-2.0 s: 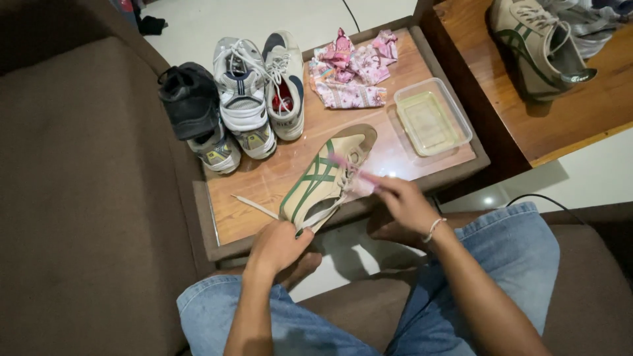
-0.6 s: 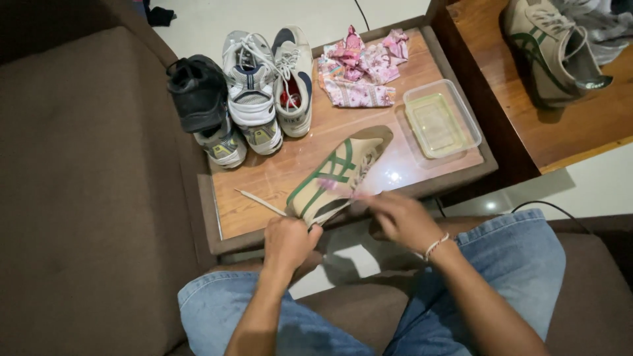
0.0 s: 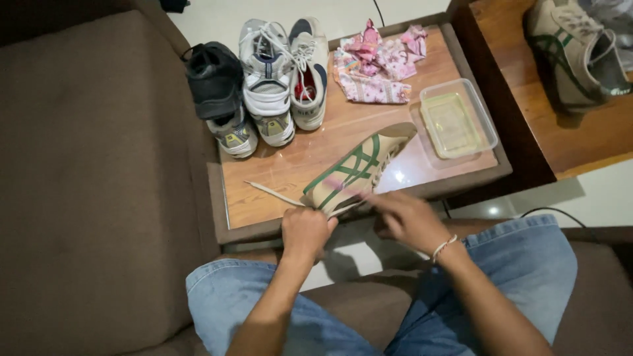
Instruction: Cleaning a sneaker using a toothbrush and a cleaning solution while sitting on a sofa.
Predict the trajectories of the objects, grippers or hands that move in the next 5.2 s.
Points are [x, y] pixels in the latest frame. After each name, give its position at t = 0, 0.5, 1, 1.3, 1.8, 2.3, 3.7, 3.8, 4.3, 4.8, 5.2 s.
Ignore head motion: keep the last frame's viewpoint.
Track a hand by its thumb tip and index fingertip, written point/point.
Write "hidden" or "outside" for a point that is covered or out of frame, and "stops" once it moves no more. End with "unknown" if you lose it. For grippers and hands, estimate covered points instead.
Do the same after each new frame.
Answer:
beige sneaker with green stripes: [355, 172] [356, 171] [353, 170] [352, 171] [351, 171] [350, 172] [348, 160] [348, 160] [336, 165] [358, 174] [354, 174]
pink toothbrush: [354, 193] [363, 180] [387, 157] [397, 155] [393, 156] [431, 141] [377, 164] [381, 161] [379, 158] [388, 169] [450, 137]
left hand: [336, 221]/[316, 226] [335, 220]/[315, 227] [334, 219]/[314, 228] [335, 220]/[312, 231] [335, 220]/[313, 231] [334, 221]/[311, 230] [331, 195]/[311, 183] [342, 201]/[326, 190] [311, 183]/[309, 206] [329, 189]/[317, 214] [323, 188]/[313, 213]
right hand: [387, 212]/[367, 196] [386, 207]/[369, 193] [407, 190]/[394, 176] [415, 186]/[400, 167] [414, 190]/[400, 170] [444, 173]/[437, 152] [394, 192]/[383, 170] [398, 190]/[388, 166] [396, 189]/[385, 169] [415, 190]/[402, 177] [456, 163]/[449, 143]

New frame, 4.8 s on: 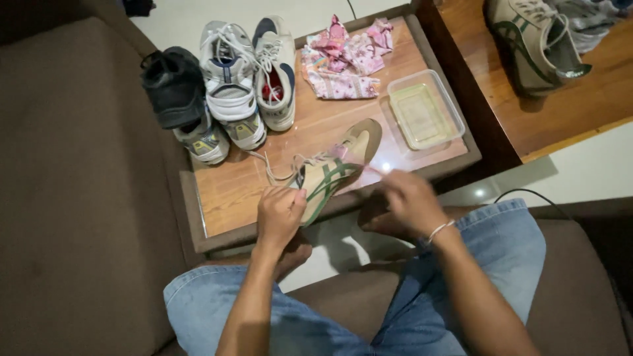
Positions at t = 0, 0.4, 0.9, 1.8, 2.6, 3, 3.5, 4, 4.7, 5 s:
pink toothbrush: [362, 164] [422, 129] [449, 124] [373, 162] [374, 157] [363, 176] [335, 194] [351, 177] [412, 133] [432, 131]
left hand: [302, 188]/[292, 214] [297, 187]/[289, 213] [304, 192]/[292, 218] [296, 186]/[288, 212] [292, 182]/[286, 206] [292, 184]/[286, 208] stops
right hand: [390, 184]/[376, 172] [429, 155]/[421, 135] [449, 153]/[444, 131] [394, 183]/[379, 165] [390, 187]/[380, 176] [385, 193]/[372, 180] [366, 210]/[346, 195] [375, 201]/[355, 185] [430, 166]/[419, 144] [451, 155]/[443, 134]

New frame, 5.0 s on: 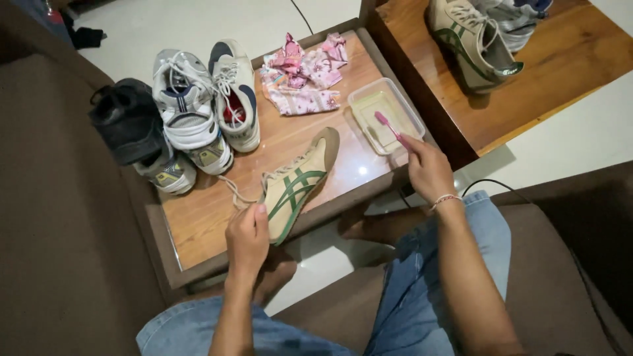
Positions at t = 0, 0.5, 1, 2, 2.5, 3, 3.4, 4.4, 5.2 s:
pink toothbrush: [394, 132] [403, 129] [364, 150] [319, 181] [335, 166] [335, 170] [325, 182] [334, 164] [313, 181]
right hand: [415, 152]/[405, 133] [412, 154]/[401, 137] [388, 169]/[371, 155] [340, 202]/[323, 192] [355, 190]/[339, 178] [350, 187]/[342, 180] [344, 197]/[332, 186] [358, 189]/[338, 173] [337, 203]/[316, 189]

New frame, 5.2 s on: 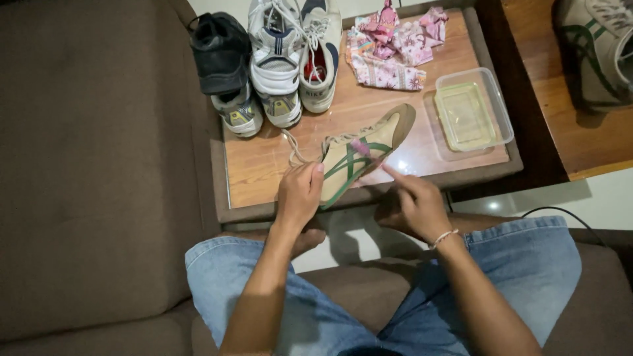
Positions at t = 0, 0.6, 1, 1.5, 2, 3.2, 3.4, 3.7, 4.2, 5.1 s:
pink toothbrush: [379, 162] [388, 158] [381, 176] [367, 186] [390, 170] [389, 160] [381, 167] [378, 166] [383, 161] [406, 158]
left hand: [321, 165]/[316, 186] [320, 165]/[316, 186] [319, 165]/[315, 188] [321, 166]/[315, 188] [320, 166]/[316, 188] [318, 164]/[315, 187] [320, 165]/[315, 186] [314, 165]/[315, 186] [324, 182]/[322, 187] [323, 178]/[318, 157]
right hand: [397, 191]/[380, 171] [403, 189]/[389, 171] [402, 190]/[390, 174] [399, 195]/[382, 181] [412, 191]/[399, 174] [404, 192]/[390, 175] [400, 190]/[385, 172] [398, 194]/[380, 172] [401, 190]/[385, 168] [431, 182]/[415, 158]

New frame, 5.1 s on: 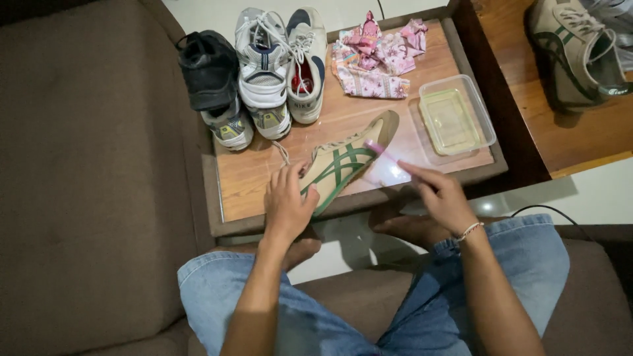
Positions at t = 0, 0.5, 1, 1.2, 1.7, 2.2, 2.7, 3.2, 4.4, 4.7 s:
beige sneaker with green stripes: [344, 163] [364, 203] [364, 203] [364, 203] [356, 174] [338, 161] stops
pink toothbrush: [394, 160] [468, 141] [472, 127] [479, 137] [396, 167] [361, 170] [392, 150] [397, 149] [366, 175] [368, 177]
left hand: [313, 184]/[307, 164] [417, 301]/[435, 296] outside outside/[327, 346] [325, 185]/[313, 197] [287, 176]/[300, 186] [289, 176]/[298, 189] [291, 175]/[299, 187] stops
right hand: [419, 183]/[402, 160] [483, 166]/[475, 141] [483, 155]/[477, 130] [478, 153]/[477, 136] [408, 189]/[397, 173] [379, 197]/[364, 184] [404, 182]/[392, 167] [411, 181]/[401, 164] [388, 195]/[370, 179] [394, 192]/[379, 177]

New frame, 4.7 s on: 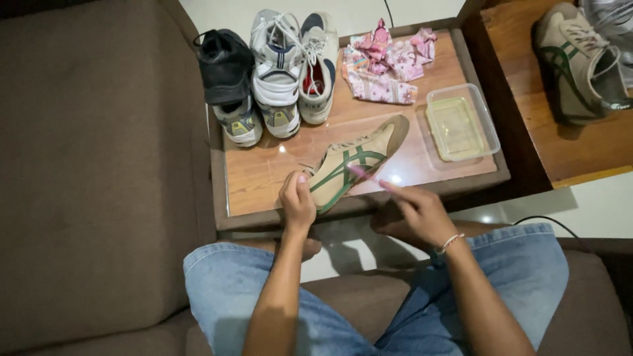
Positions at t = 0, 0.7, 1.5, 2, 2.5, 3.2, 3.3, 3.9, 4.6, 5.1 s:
pink toothbrush: [376, 181] [403, 166] [455, 147] [492, 142] [474, 144] [383, 181] [404, 160] [372, 183] [371, 180] [382, 173]
right hand: [401, 197]/[387, 182] [418, 190]/[405, 171] [475, 173]/[468, 150] [488, 171]/[485, 148] [484, 168]/[484, 146] [411, 198]/[397, 184] [417, 193]/[407, 178] [390, 203]/[376, 192] [388, 202]/[371, 183] [400, 198]/[387, 181]

